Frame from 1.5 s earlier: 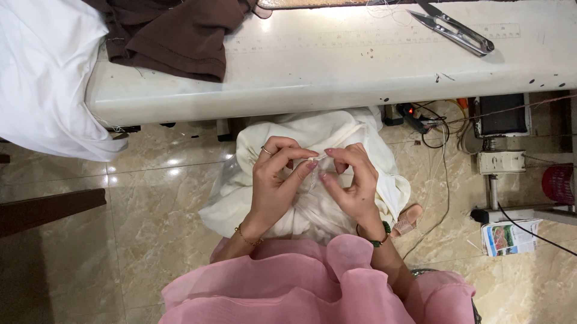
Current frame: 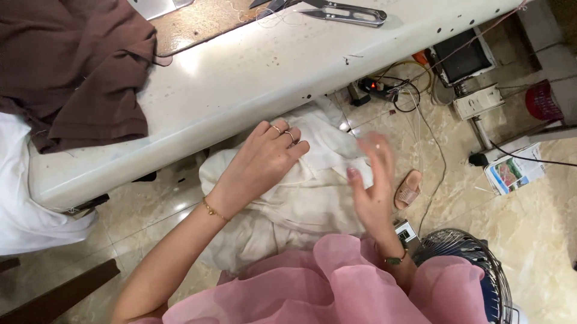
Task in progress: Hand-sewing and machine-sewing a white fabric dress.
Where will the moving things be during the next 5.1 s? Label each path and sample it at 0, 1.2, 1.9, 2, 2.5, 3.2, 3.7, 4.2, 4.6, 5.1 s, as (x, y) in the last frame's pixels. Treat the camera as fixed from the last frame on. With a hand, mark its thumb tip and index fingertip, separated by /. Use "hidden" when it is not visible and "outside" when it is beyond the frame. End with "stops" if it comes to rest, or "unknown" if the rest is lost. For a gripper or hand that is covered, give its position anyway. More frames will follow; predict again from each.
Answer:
white fabric dress: (288, 184) (282, 193) (287, 186) (287, 187) (284, 183) (282, 181) (272, 186) stops
metal thread snips: (347, 14) (347, 14) (337, 22) (344, 56) (301, 190) (300, 181) (295, 33) stops
left hand: (292, 156)/(298, 151) (287, 183)/(283, 171) (272, 173)/(268, 165) (272, 173)/(268, 165) (277, 170)/(273, 163) (281, 173)/(278, 165) (282, 184)/(253, 150) (296, 179)/(302, 168) (297, 169)/(296, 162) (302, 174)/(298, 170)
right hand: (352, 168)/(361, 143) (315, 179)/(312, 170) (338, 20)/(339, 21) (352, 37)/(345, 56) (300, 165)/(299, 188) (304, 160)/(299, 183) (297, 36)/(283, 21) (309, 109)/(289, 99) (315, 166)/(309, 153) (309, 166)/(302, 155)

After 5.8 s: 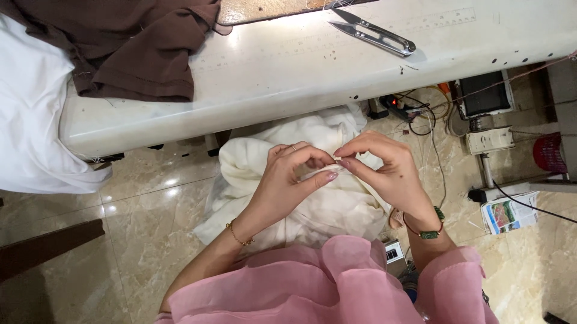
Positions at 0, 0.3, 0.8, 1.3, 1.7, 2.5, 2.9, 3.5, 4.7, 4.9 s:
white fabric dress: (302, 182) (302, 182) (306, 182) (302, 187) (281, 169) outside outside outside outside outside
left hand: (333, 177)/(330, 168) (328, 170)/(327, 166) (333, 168)/(329, 162) (330, 171)/(328, 162) (319, 162)/(317, 151) unknown
right hand: (345, 163)/(342, 154) (345, 167)/(340, 152) (345, 168)/(339, 160) (344, 170)/(338, 155) (336, 196)/(353, 130) outside (58, 110)/(74, 89) (510, 19)/(541, 1) outside outside

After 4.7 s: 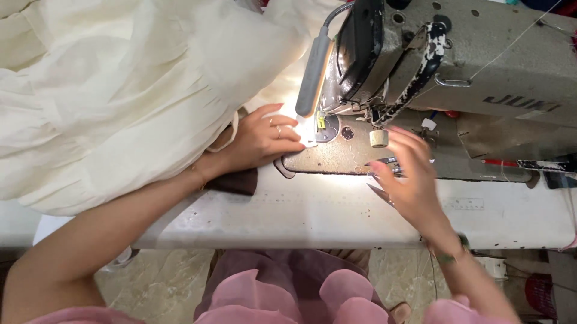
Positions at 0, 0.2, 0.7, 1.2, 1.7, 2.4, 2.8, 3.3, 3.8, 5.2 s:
white fabric dress: (131, 95) (135, 87) (152, 95) (153, 92) (161, 91) (166, 88) (158, 80) (161, 76) (161, 78) (162, 96)
left hand: (295, 150)/(299, 146) (299, 143)/(306, 139) (301, 143)/(311, 142) (298, 146)/(314, 142) (298, 148)/(318, 144) (299, 138)/(319, 135) (309, 143)/(323, 141) (306, 139)/(323, 136) (304, 136)/(318, 129) (300, 134)/(311, 130)
right hand: (372, 165)/(381, 140) (330, 136)/(335, 119) (327, 149)/(326, 146) (349, 142)/(342, 129) (330, 169)/(328, 142) (325, 169)/(331, 139) (327, 167)/(332, 136) (327, 167)/(334, 136) (326, 169)/(336, 136) (342, 135)/(341, 128)

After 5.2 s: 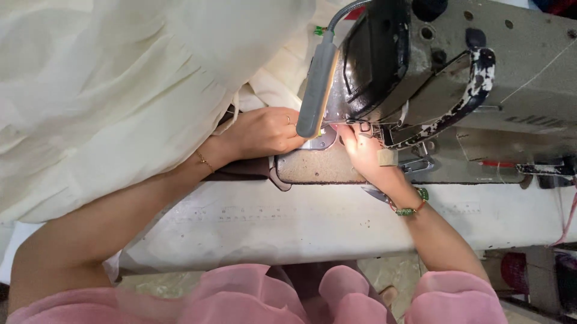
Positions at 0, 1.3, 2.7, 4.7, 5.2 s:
white fabric dress: (131, 90) (123, 84) (117, 79) (127, 67) (126, 75)
right hand: (339, 132)/(337, 124) (336, 130)/(336, 120) (517, 185)/(534, 175) unknown

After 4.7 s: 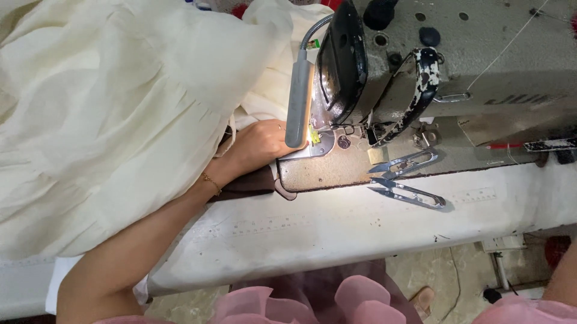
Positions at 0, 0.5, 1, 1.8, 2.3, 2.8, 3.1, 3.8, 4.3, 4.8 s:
white fabric dress: (126, 112) (127, 120) (124, 118) (110, 116) (115, 122) (113, 119) (118, 120) (119, 121) (120, 115) (118, 120)
left hand: (292, 147)/(306, 142) (288, 149)/(303, 146) (288, 153)/(304, 150) (275, 146)/(292, 141) (277, 145)/(292, 142) (277, 141)/(292, 138) (280, 137)/(293, 135) stops

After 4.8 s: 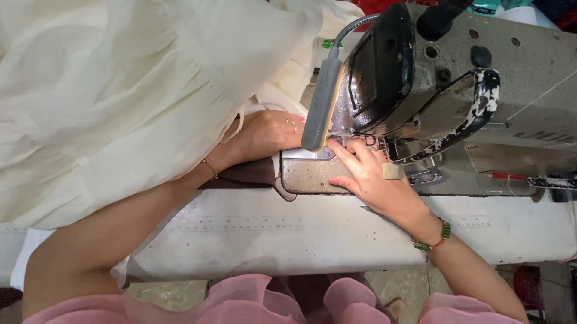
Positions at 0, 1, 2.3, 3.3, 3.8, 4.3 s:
white fabric dress: (133, 101) (133, 102) (134, 106) (136, 93) (140, 93) (144, 91)
left hand: (296, 139)/(309, 139) (294, 139)/(305, 140) (294, 144)/(309, 145) (299, 145)/(307, 143) (300, 144)/(298, 145) (308, 168)/(306, 149)
right hand: (331, 182)/(331, 142) (516, 192)/(544, 181) (511, 189)/(537, 180) unknown

